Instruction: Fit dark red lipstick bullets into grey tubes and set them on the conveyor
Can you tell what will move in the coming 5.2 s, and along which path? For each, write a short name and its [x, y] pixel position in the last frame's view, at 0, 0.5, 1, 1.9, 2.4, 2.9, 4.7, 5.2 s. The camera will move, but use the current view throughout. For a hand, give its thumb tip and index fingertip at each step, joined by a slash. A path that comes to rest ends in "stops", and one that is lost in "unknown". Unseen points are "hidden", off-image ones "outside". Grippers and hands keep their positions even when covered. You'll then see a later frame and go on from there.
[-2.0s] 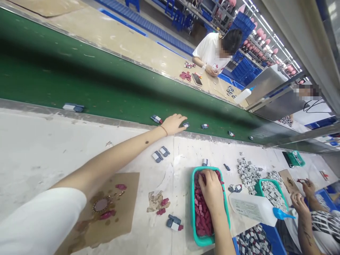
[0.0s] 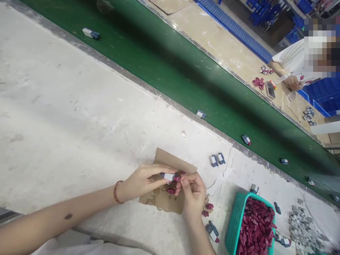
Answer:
grey lipstick tube: [167, 176] [171, 182] [241, 157] [294, 166] stops
grey lipstick tube: [201, 114] [201, 114] [201, 114] [226, 135] [166, 161] [161, 171] [200, 125] [252, 129]
grey lipstick tube: [91, 33] [91, 33] [91, 33] [91, 33] [91, 33] [91, 33] [91, 33] [181, 94]
dark red lipstick bullet: [177, 178] [177, 182] [200, 132] [224, 120] [224, 120] [224, 120] [224, 120] hidden
dark red lipstick bullet: hidden hidden hidden [234, 207] [174, 187] [170, 185] [209, 127] [255, 127]
left hand: [169, 179]/[176, 175] [168, 182]/[175, 179] [190, 131]/[188, 125] [219, 127]/[218, 135] [168, 161]/[166, 154] [167, 174]/[170, 166] [197, 126]/[196, 123] [201, 109]/[197, 107]
right hand: [183, 176]/[180, 182] [177, 179]/[173, 186] [251, 212]/[244, 205] [225, 202]/[219, 196] [174, 187]/[167, 187] [174, 185]/[168, 185] unknown

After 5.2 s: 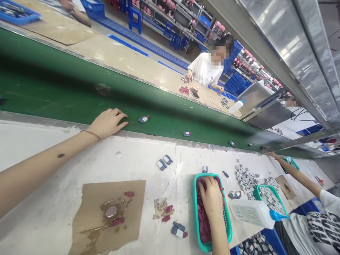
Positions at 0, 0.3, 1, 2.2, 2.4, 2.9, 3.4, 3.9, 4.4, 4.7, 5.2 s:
grey lipstick tube: [93, 114] [116, 119] [86, 179] [31, 196] [15, 201] [26, 191] [35, 203] [45, 207] [101, 199] [149, 149] [164, 133]
grey lipstick tube: [130, 123] [130, 123] [130, 123] [130, 123] [130, 123] [130, 123] [130, 123] [130, 123] [130, 123] [130, 123] [145, 128]
dark red lipstick bullet: hidden hidden [141, 186] [66, 204] [69, 204] [69, 201] [59, 199] [57, 204] [112, 198] [157, 149] [170, 133]
left hand: [129, 121]/[127, 119] [122, 119]/[119, 119] [108, 182]/[112, 180] [83, 181]/[82, 194] [74, 177]/[79, 193] [83, 188]/[101, 192] [90, 207]/[111, 204] [99, 208]/[112, 210] [119, 210]/[127, 200] [157, 152]/[157, 148] [149, 131]/[150, 126]
right hand: [202, 181]/[199, 182] [199, 177]/[198, 182] [157, 186]/[159, 185] [103, 204]/[105, 217] [106, 203]/[105, 217] [110, 197]/[113, 211] [111, 191]/[119, 202] [104, 199]/[106, 209] [147, 198]/[141, 200] [206, 187]/[201, 187] [203, 180]/[201, 182]

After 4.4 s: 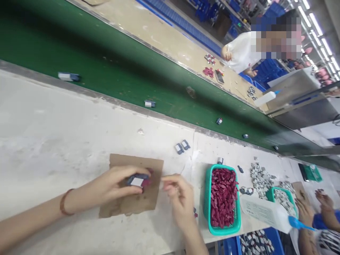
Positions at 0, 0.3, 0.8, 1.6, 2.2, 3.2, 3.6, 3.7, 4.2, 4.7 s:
grey lipstick tube: [137, 181] [178, 134] [196, 118] stops
grey lipstick tube: [150, 104] [150, 104] [163, 110] [150, 147] [127, 155] [121, 166] [123, 171] [123, 173] [119, 175] [141, 146]
dark red lipstick bullet: [147, 182] [184, 135] [200, 120] [200, 120] [200, 120] [200, 120] [200, 120] [200, 120] hidden hidden
dark red lipstick bullet: hidden hidden hidden [196, 169] [140, 168] [131, 171] [136, 169] [134, 169] [123, 171] [155, 146]
left hand: [143, 186]/[149, 178] [178, 137]/[177, 133] [170, 113]/[171, 108] [156, 147]/[152, 155] [121, 156]/[124, 155] [121, 162]/[126, 161] [129, 172]/[134, 174] [131, 174]/[132, 179] [131, 176]/[128, 187] [146, 150]/[143, 149]
right hand: [170, 182]/[163, 181] [222, 180]/[216, 178] [219, 172]/[216, 174] [196, 168]/[193, 169] [150, 169]/[147, 166] [141, 172]/[139, 172] [146, 170]/[143, 171] [144, 172]/[141, 172] [136, 175]/[129, 177] [194, 174]/[188, 170]

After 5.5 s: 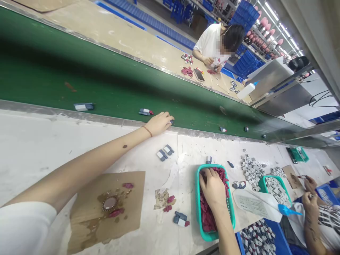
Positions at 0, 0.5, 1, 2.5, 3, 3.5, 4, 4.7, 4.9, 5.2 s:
grey lipstick tube: [172, 121] [157, 133] [95, 152] [7, 195] [33, 207] [42, 209] [123, 160] [147, 115] stops
grey lipstick tube: [84, 107] [84, 107] [84, 107] [84, 107] [84, 107] [84, 107] [84, 107] [182, 124] [184, 126] [128, 134]
dark red lipstick bullet: hidden hidden [204, 177] [55, 203] [54, 199] [52, 205] [135, 160] [153, 115] stops
dark red lipstick bullet: hidden hidden hidden hidden hidden hidden hidden [211, 179] [184, 185] [115, 199]
left hand: [171, 124]/[174, 122] [160, 135]/[161, 132] [112, 151]/[117, 152] [88, 188]/[94, 188] [93, 198]/[104, 200] [97, 201]/[101, 209] [136, 161]/[137, 159] [185, 127]/[186, 122] [190, 126]/[189, 121] [144, 124]/[148, 135]
right hand: [201, 174]/[200, 175] [200, 177]/[195, 176] [208, 173]/[204, 173] [104, 198]/[103, 213] [111, 186]/[116, 191] [104, 192]/[107, 201] [183, 185]/[177, 181] [212, 179]/[208, 177] [187, 184]/[186, 180] [130, 193]/[129, 200]

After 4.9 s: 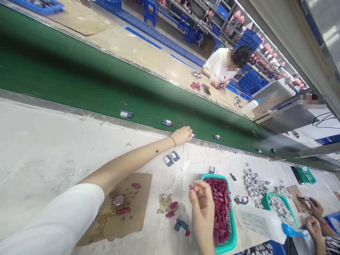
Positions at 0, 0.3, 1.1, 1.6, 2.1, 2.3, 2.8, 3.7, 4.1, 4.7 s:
grey lipstick tube: [192, 135] [150, 138] [69, 170] [60, 187] [60, 183] [64, 183] [105, 187] [164, 121] stops
grey lipstick tube: [126, 114] [126, 114] [126, 114] [126, 114] [126, 114] [126, 114] [126, 114] [126, 114] [194, 132] [125, 151]
dark red lipstick bullet: [192, 188] [126, 194] [85, 189] [76, 183] [71, 187] [75, 186] [113, 186] [169, 120] stops
dark red lipstick bullet: hidden hidden hidden hidden hidden hidden hidden hidden [205, 189] [131, 189]
left hand: [196, 135]/[195, 131] [157, 130]/[159, 141] [106, 177]/[109, 177] [106, 193]/[107, 196] [105, 189]/[109, 195] [107, 187]/[113, 194] [123, 197]/[135, 192] [184, 131]/[186, 128] [195, 135]/[195, 130] [136, 155]/[140, 149]
right hand: [192, 190]/[190, 186] [140, 192]/[138, 200] [117, 191]/[116, 205] [126, 186]/[125, 190] [114, 194]/[110, 200] [114, 194]/[110, 200] [130, 192]/[126, 195] [209, 189]/[206, 186] [206, 187]/[202, 183] [132, 188]/[135, 190]

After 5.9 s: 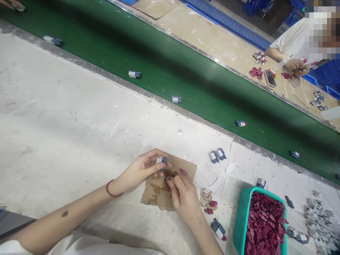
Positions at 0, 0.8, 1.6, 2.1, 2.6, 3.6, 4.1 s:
grey lipstick tube: [161, 161] [166, 176] [187, 180] [245, 130] [253, 140] stops
grey lipstick tube: [176, 99] [176, 99] [176, 99] [176, 99] [227, 122] [164, 162] [164, 164]
dark red lipstick bullet: [169, 180] [173, 177] [195, 178] [252, 133] [259, 141] stops
dark red lipstick bullet: hidden hidden hidden hidden [270, 217] [168, 180] [169, 180]
left hand: [168, 163]/[168, 159] [170, 182]/[171, 179] [180, 180]/[182, 171] [234, 130]/[232, 129] [220, 121]/[218, 124] [169, 168]/[173, 160] [167, 166]/[170, 167]
right hand: [173, 181]/[170, 192] [179, 177]/[177, 179] [233, 199]/[225, 195] [262, 210]/[252, 207] [276, 214]/[259, 207] [171, 180]/[166, 189] [172, 179]/[168, 187]

